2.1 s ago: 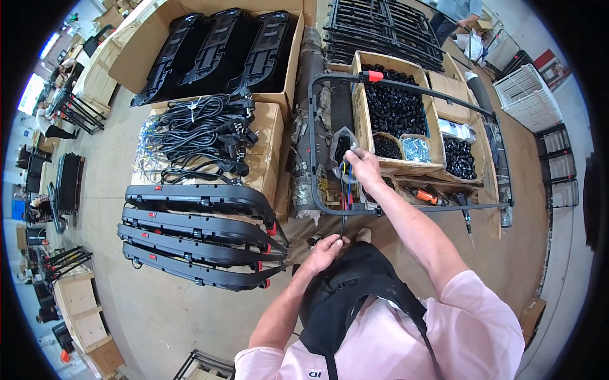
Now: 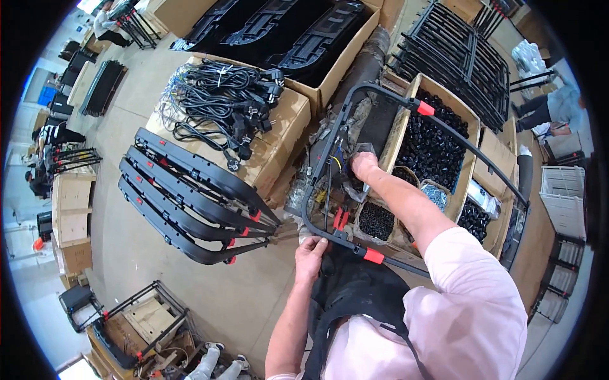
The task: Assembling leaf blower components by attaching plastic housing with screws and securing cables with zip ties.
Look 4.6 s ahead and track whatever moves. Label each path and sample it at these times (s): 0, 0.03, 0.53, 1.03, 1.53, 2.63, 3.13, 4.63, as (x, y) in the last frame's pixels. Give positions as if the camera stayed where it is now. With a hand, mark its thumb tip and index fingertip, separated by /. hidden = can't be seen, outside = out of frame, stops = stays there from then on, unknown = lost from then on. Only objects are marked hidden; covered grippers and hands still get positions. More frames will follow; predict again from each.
black power cable with colored wire ends: (326, 211) (326, 211) (324, 215) (328, 210) (330, 215) (328, 216) (325, 220) (313, 245)
small black cable clip: hidden hidden hidden hidden hidden (351, 269) (322, 235) (316, 243)
left hand: (324, 239)/(326, 241) (324, 239)/(326, 241) (323, 238)/(325, 239) (323, 236)/(326, 238) (327, 238)/(329, 240) (323, 235)/(324, 240) (319, 232)/(317, 232) (313, 249)/(318, 245)
right hand: (357, 166)/(357, 167) (357, 167)/(358, 168) (357, 159)/(361, 159) (366, 162)/(366, 162) (361, 166)/(361, 167) (358, 271)/(355, 266) (326, 235)/(322, 233) (323, 248)/(323, 240)

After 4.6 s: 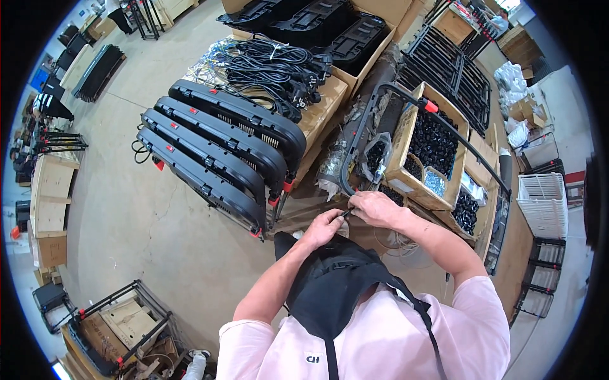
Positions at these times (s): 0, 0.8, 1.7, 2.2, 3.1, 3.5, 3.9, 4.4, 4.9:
black power cable with colored wire ends: (344, 215) (342, 213) (350, 211) (348, 206) (338, 199) (353, 173) (374, 176) stops
red-handled pliers: hidden hidden hidden (350, 233) (347, 232) (353, 231) (347, 226) (348, 223) (348, 221)
left hand: (342, 220)/(344, 218) (341, 217)/(344, 219) (341, 221)/(342, 226) (343, 212)/(345, 217) (335, 209)/(334, 214) (345, 182)/(338, 183) (367, 186)/(356, 182) (367, 181)/(355, 179) (369, 179)/(357, 179)
right hand: (357, 215)/(356, 208) (350, 215)/(350, 210) (352, 197)/(357, 200) (350, 250)/(354, 237) (345, 252)/(358, 222) (349, 250)/(364, 219) (340, 242)/(359, 214) (340, 235)/(358, 213) (335, 231)/(356, 211)

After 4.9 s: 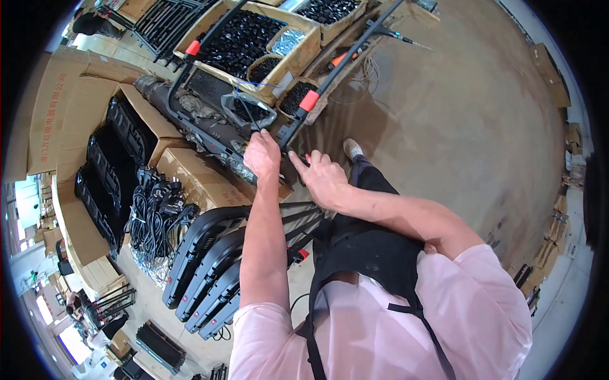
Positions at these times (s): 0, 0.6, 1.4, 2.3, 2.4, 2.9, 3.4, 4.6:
red-handled pliers: (304, 162) (308, 163) hidden (275, 120) (275, 120) hidden hidden hidden
black vented plastic housing: (129, 131) (129, 131) hidden (122, 128) (105, 140) (194, 128) (219, 122) (208, 120)
left hand: (264, 130)/(264, 141) (260, 133)/(260, 144) (259, 149)/(257, 158) (140, 154)/(135, 159) (125, 157)/(123, 164) (239, 160)/(221, 165) (258, 159)/(239, 164) (293, 92)/(290, 90)
right hand: (314, 178)/(295, 152) (327, 174)/(310, 158) (294, 168)/(298, 165) (369, 91)/(366, 98) (360, 76)/(356, 84) (221, 124)/(226, 114) (253, 127)/(251, 115) (358, 98)/(358, 103)

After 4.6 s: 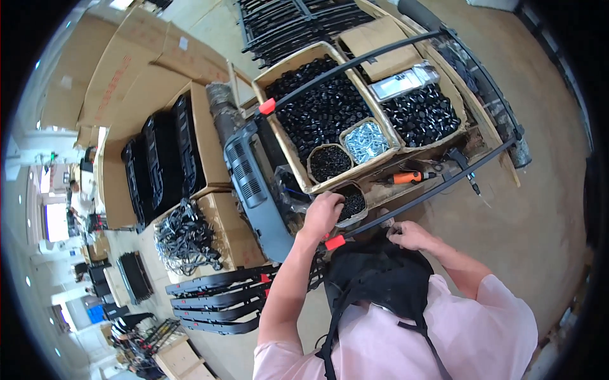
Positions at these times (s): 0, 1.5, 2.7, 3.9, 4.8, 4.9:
orange pneumatic screwdriver: (408, 177) (416, 197) (415, 193) (305, 196) (229, 184) (226, 187)
handful of small black screws: hidden (337, 201) (339, 198) (299, 208) hidden hidden
left hand: (339, 205)/(339, 199) (345, 195)/(346, 199) (331, 181)/(340, 176) (282, 197)/(291, 188) (259, 213)/(255, 209) (260, 212)/(254, 207)
right hand: (389, 239)/(389, 238) (409, 197)/(408, 190) (392, 205)/(391, 174) (305, 206)/(294, 178) (240, 197)/(230, 175) (238, 199)/(228, 179)

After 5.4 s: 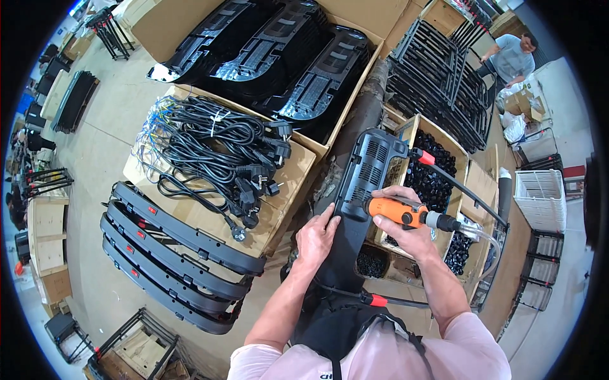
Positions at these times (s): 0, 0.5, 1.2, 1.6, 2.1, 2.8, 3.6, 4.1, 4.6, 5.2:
orange pneumatic screwdriver: (400, 212) (392, 216) (370, 214) (369, 207) (420, 263) (440, 299) (423, 307) (406, 316) (411, 317) (394, 319)
handful of small black screws: hidden hidden hidden (314, 238) (354, 277) (371, 302) (358, 290) (351, 289) hidden hidden
left hand: (337, 220)/(332, 205) (336, 224)/(330, 209) (336, 222)/(331, 210) (310, 223)/(320, 225) (356, 259)/(367, 260) (376, 288)/(382, 293) (362, 275)/(370, 275) (350, 273)/(357, 275) (339, 294)/(347, 293) (313, 268)/(305, 257)
right hand: (376, 222)/(386, 194) (370, 224)/(378, 197) (353, 222)/(354, 200) (352, 218)/(353, 196) (401, 272)/(411, 243) (425, 307)/(436, 283) (408, 315)/(420, 290) (391, 321)/(403, 301) (392, 322)/(404, 302) (378, 322)/(384, 307)

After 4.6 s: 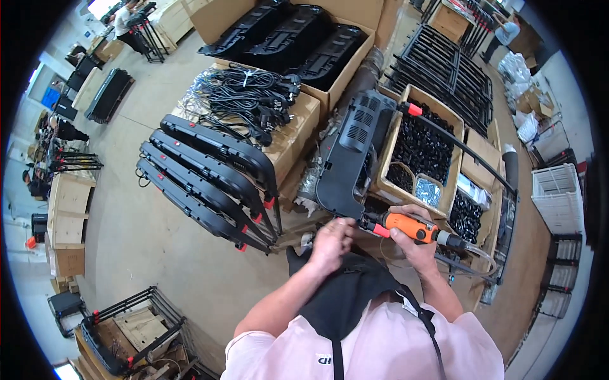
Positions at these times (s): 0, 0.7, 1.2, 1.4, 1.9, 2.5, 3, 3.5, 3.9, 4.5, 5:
orange pneumatic screwdriver: (412, 227) (396, 232) (382, 229) (382, 227) (386, 231) (378, 225) (358, 220) (356, 218) (373, 203) (368, 200) (360, 190)
handful of small black screws: hidden hidden (323, 230) (335, 238) (341, 236) (338, 235) (328, 229) (317, 230) (322, 222) (326, 213) (328, 210)
left hand: (342, 219)/(350, 221) (319, 199)/(313, 192) (322, 211)/(329, 211) (335, 219)/(342, 224) (340, 217)/(347, 221) (339, 216)/(346, 218) (323, 218)/(331, 218) (318, 213)/(328, 212) (323, 205)/(332, 207) (325, 191)/(332, 196) (322, 193)/(336, 197)
right hand: (393, 232)/(402, 209) (379, 237)/(383, 217) (368, 235)/(368, 218) (368, 235)/(369, 215) (367, 239)/(371, 215) (360, 233)/(364, 209) (345, 225)/(345, 207) (342, 226)/(343, 207) (353, 210)/(360, 187) (348, 207)/(355, 184) (341, 197)/(348, 174)

